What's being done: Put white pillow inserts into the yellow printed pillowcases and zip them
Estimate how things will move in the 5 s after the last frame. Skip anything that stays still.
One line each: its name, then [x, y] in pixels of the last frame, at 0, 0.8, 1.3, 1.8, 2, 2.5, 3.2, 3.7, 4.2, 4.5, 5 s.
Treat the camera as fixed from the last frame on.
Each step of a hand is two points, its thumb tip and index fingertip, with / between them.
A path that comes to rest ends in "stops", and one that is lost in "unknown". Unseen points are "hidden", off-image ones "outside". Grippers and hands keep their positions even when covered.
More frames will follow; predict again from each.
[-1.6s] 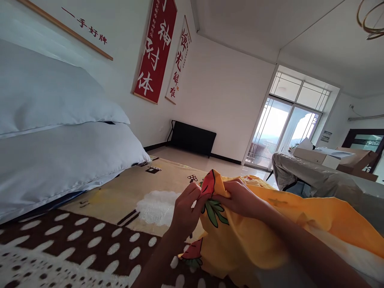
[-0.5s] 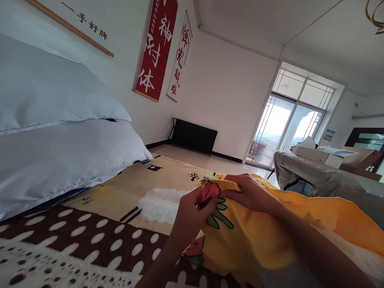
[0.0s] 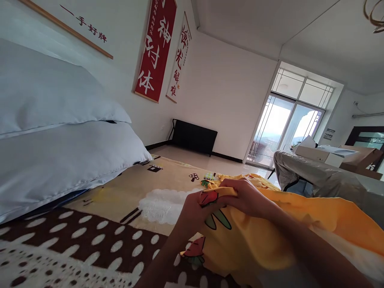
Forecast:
yellow printed pillowcase: [263, 234] [263, 232] [262, 235] [257, 235] [256, 236] [268, 222] [271, 217] [269, 218] [269, 218] [271, 217] [272, 216]
left hand: [223, 203]/[220, 204] [214, 193]/[214, 198] [224, 204]/[224, 204] [212, 198]/[212, 205] [214, 194]/[216, 192] [214, 194]/[213, 192] [216, 206]/[217, 202] [213, 207]/[213, 208] [211, 199]/[212, 202] [215, 205]/[214, 205] [219, 204]/[216, 203]
right hand: [218, 198]/[222, 198] [238, 189]/[231, 187] [231, 196]/[224, 196] [222, 193]/[220, 196] [215, 195]/[217, 194] [219, 216]/[216, 220] [217, 206]/[218, 211] [218, 212]/[217, 217] [222, 218]/[222, 223] [222, 215]/[221, 212] [218, 205]/[222, 206]

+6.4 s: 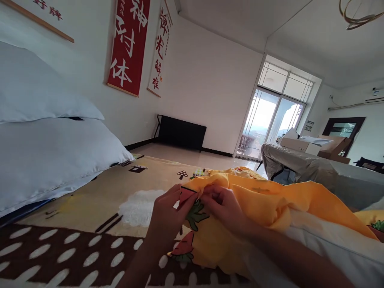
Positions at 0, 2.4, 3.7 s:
yellow printed pillowcase: [252, 210] [214, 164] [172, 206]
white pillow insert: [318, 244] [287, 264] [245, 239]
left hand: [196, 195]/[193, 203] [135, 44]/[112, 25] [214, 217]/[214, 211]
right hand: [200, 199]/[200, 199] [278, 199]/[278, 200] [221, 205]/[219, 207]

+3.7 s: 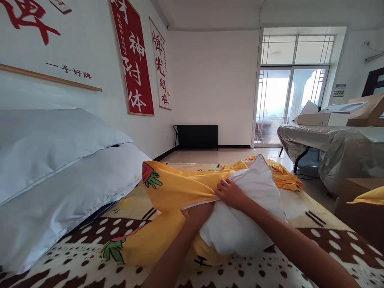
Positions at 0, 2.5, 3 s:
yellow printed pillowcase: [180, 196] [222, 189] [223, 188]
white pillow insert: [243, 216] [213, 229] [221, 232]
left hand: [214, 201]/[216, 196] [195, 193]/[193, 190] [215, 213]/[227, 200]
right hand: [219, 191]/[219, 193] [247, 200]/[243, 194] [247, 209]/[236, 195]

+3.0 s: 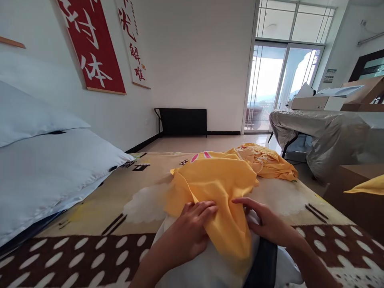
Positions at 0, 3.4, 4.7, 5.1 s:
yellow printed pillowcase: [215, 194] [202, 214] [209, 212] [214, 209]
white pillow insert: [213, 264] [243, 273] [248, 276] [259, 282]
left hand: [203, 232]/[221, 212] [152, 229]/[148, 227] [190, 206]/[192, 213] [217, 226]/[212, 239]
right hand: [249, 223]/[233, 203] [262, 219]/[269, 223] [250, 211]/[245, 216] [236, 226]/[233, 229]

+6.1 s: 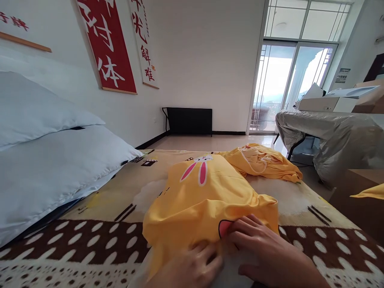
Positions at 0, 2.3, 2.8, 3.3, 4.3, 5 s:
yellow printed pillowcase: [210, 204] [200, 176] [204, 174] [201, 167] [201, 159] [201, 169]
white pillow insert: [234, 268] [211, 222] [211, 222] [203, 204] [206, 192] [213, 224]
right hand: [245, 271]/[230, 252] [232, 172]/[235, 171] [273, 230]/[262, 208] [261, 201]/[258, 202] [281, 168]/[276, 167] [224, 200]/[225, 209]

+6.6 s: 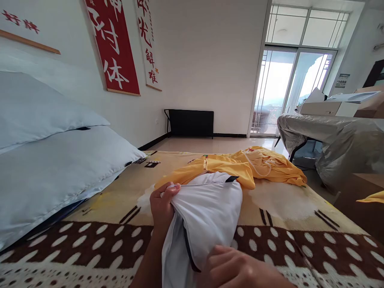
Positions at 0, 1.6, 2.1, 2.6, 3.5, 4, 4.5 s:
yellow printed pillowcase: [207, 168] hidden [213, 179] [209, 182] [211, 181] [222, 181] [212, 174]
white pillow insert: [204, 220] hidden [224, 235] [216, 244] [217, 245] [232, 230] [217, 223]

